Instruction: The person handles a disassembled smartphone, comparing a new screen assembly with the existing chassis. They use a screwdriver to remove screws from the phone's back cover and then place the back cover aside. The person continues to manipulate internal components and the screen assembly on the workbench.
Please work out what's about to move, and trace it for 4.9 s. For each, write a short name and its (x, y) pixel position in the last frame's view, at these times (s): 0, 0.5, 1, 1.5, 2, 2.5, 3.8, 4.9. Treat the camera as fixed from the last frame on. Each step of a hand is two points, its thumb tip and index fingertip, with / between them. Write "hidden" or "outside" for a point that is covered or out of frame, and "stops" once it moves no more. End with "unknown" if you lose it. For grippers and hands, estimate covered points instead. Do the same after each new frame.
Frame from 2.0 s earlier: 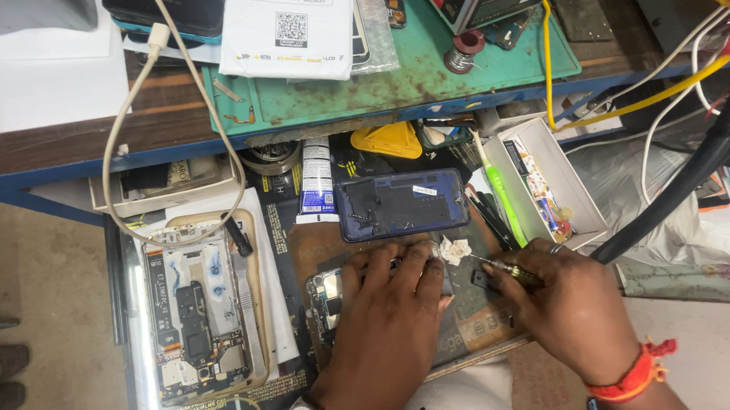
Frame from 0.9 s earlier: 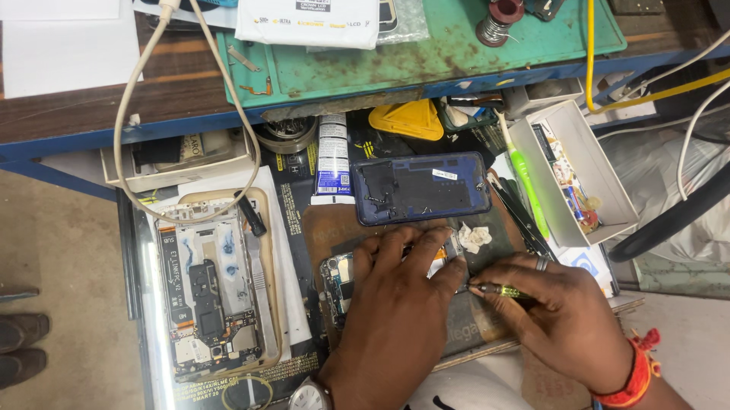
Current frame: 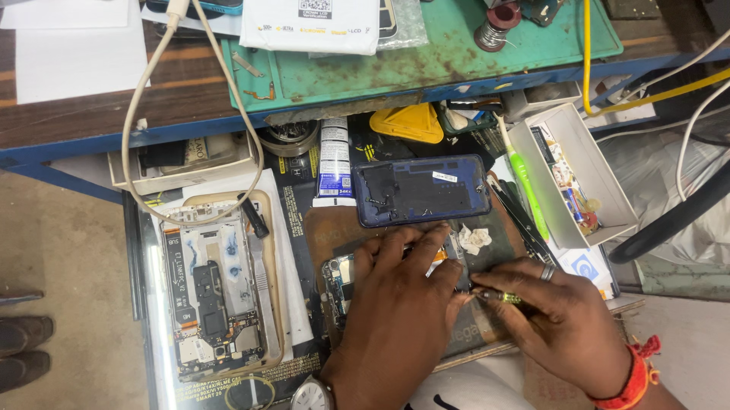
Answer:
olive-gold precision screwdriver: (500, 296) (561, 303) (553, 296) (540, 300) (540, 296) (546, 271) (510, 280) (529, 270)
right hand: (492, 302)/(480, 274) (546, 311)/(559, 277) (533, 300)/(622, 280) (522, 309)/(596, 284) (522, 306)/(595, 282) (531, 284)/(603, 234) (517, 294)/(535, 247) (508, 284)/(521, 226)

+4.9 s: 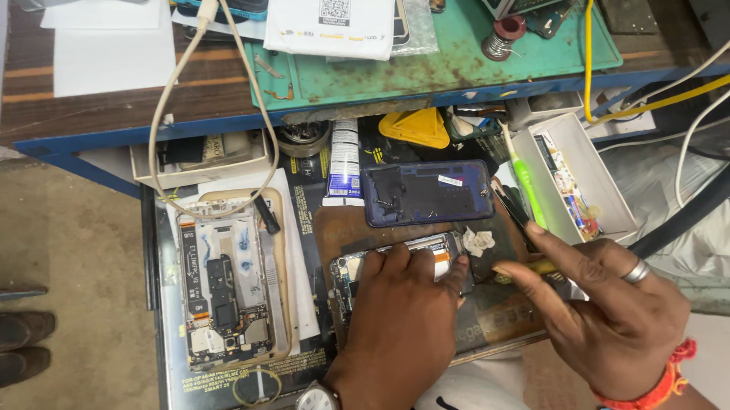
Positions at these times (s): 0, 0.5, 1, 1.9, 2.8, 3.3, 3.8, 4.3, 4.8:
olive-gold precision screwdriver: (534, 269) (530, 279) (518, 278) (495, 210) (454, 196) (474, 236) (486, 248) (522, 250) (508, 252)
left hand: (456, 302)/(459, 266) (453, 304)/(457, 266) (456, 301)/(460, 265) (452, 289)/(436, 307) (437, 294)/(437, 301) (429, 299)/(427, 306) (430, 304)/(428, 311) stops
right hand: (512, 282)/(526, 225) (526, 282)/(540, 222) (516, 290)/(529, 233) (473, 224)/(465, 183) (441, 217)/(441, 189) (451, 249)/(460, 220) (469, 245)/(470, 220) (501, 251)/(548, 240) (487, 261)/(536, 229)

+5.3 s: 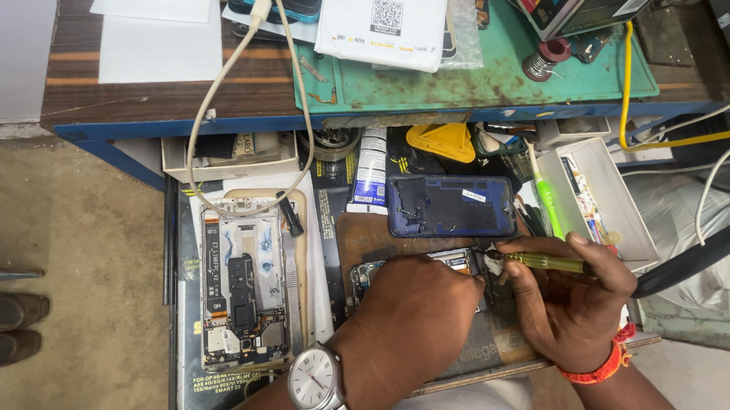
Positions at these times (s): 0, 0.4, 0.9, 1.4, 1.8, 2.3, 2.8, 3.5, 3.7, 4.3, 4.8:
olive-gold precision screwdriver: (538, 262) (530, 251) (512, 229) (532, 232) (521, 232) (526, 228) (532, 227) (524, 222) (536, 222) (482, 218) (509, 234)
left hand: (457, 311)/(453, 315) (457, 313)/(450, 317) (460, 302)/(457, 309) (460, 305)/(458, 308) (469, 309)/(456, 308) (467, 309)/(457, 310) (461, 305)/(458, 309) (467, 307)/(459, 308) (466, 303)/(464, 305) (460, 303)/(463, 303) (458, 302)/(448, 311)
right hand: (515, 269)/(571, 243) (502, 252)/(558, 207) (505, 228)/(526, 178) (518, 239)/(529, 183) (520, 242)/(531, 187) (507, 238)/(530, 176) (506, 233)/(535, 172) (512, 237)/(536, 169) (506, 230)/(535, 172) (469, 232)/(468, 216) (495, 245)/(499, 232)

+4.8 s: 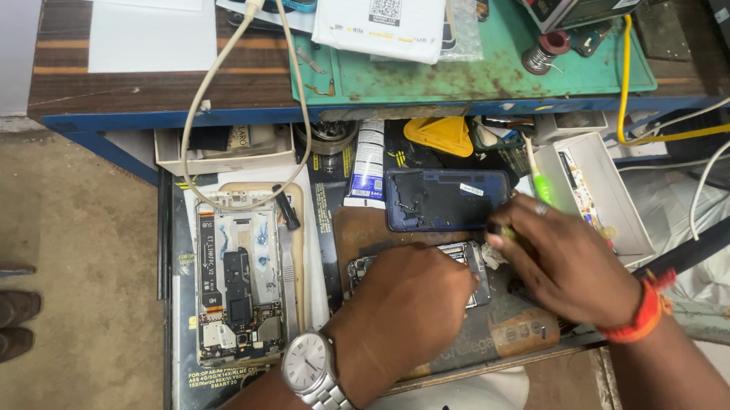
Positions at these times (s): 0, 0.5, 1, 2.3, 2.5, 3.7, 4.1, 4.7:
olive-gold precision screwdriver: (503, 232) (487, 271) (543, 273) (547, 278) (541, 271) (530, 253) (535, 255) (533, 249)
right hand: (489, 243)/(492, 230) (496, 279)/(491, 257) (535, 266)/(525, 255) (525, 283)/(586, 260) (514, 269)/(576, 232) (529, 252)/(560, 194) (531, 263)/(566, 205) (522, 249)/(557, 199)

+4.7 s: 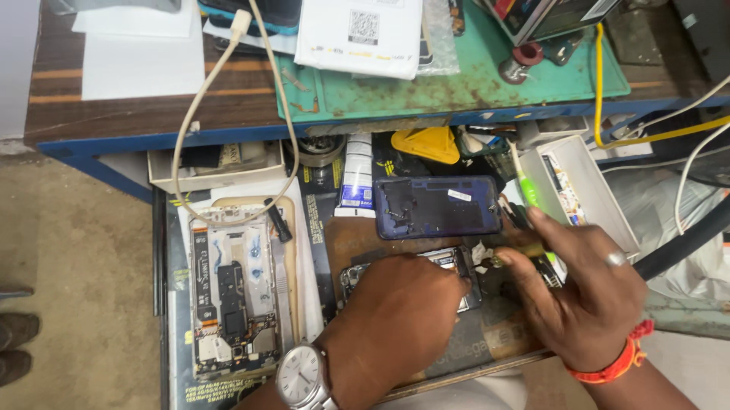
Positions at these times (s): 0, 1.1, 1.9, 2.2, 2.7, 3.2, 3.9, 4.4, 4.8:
olive-gold precision screwdriver: (519, 252) (498, 217) (460, 229) (448, 219) (506, 287) (502, 302) (551, 301) (543, 301) (544, 299)
right hand: (509, 252)/(539, 202) (473, 225)/(462, 203) (449, 244)/(441, 226) (448, 236)/(447, 217) (485, 305)/(492, 283) (488, 308)/(489, 281) (532, 299)/(580, 282) (520, 303)/(584, 285) (520, 301)/(583, 281)

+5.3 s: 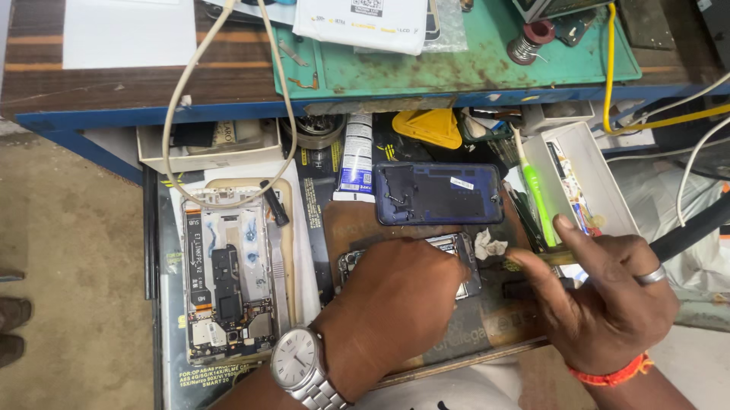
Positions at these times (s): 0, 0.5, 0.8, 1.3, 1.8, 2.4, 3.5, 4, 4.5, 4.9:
olive-gold precision screwdriver: (542, 260) (527, 258) (528, 261) (527, 259) (538, 259) (435, 202) (536, 237) (498, 281) (498, 299) (589, 291)
left hand: (445, 292)/(445, 298) (446, 289)/(440, 301) (448, 293)/(443, 301) (442, 294)/(448, 295) (448, 293)/(446, 297) (453, 311)/(442, 313) (454, 294)/(456, 271) (450, 285)/(459, 258) (441, 289)/(452, 264) (443, 286)/(451, 262)
right hand: (533, 270)/(560, 229) (533, 264)/(563, 213) (531, 273)/(556, 219) (525, 269)/(556, 210) (517, 262)/(558, 209) (425, 219)/(418, 203) (507, 249)/(511, 244) (476, 296)/(480, 272) (486, 303)/(477, 270) (591, 287)/(586, 277)

